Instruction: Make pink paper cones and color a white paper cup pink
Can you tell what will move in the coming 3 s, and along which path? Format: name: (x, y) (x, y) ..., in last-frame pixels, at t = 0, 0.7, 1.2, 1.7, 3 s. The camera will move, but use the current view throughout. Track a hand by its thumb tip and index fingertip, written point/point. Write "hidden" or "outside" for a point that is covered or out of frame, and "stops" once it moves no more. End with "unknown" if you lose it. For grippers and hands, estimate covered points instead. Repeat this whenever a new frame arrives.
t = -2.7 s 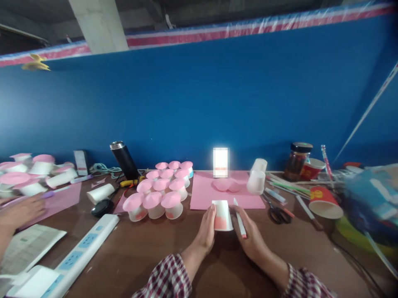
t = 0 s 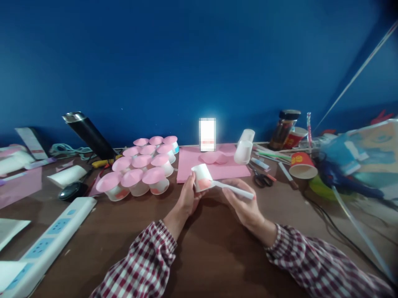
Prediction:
right hand: (224, 188)/(223, 185) (224, 192)/(222, 190) (223, 192)/(222, 190) (223, 193)/(221, 193) (221, 193)/(220, 193)

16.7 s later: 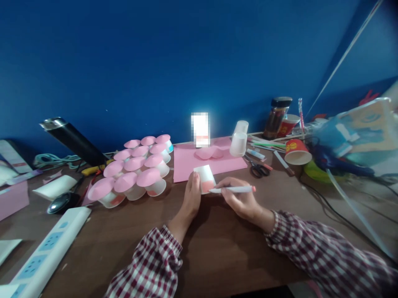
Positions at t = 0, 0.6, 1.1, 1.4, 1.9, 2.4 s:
white marker with pink end: (233, 190) (240, 181) (238, 182) stops
right hand: (222, 187)/(217, 189) (228, 179)/(229, 177) (226, 182)/(225, 178) stops

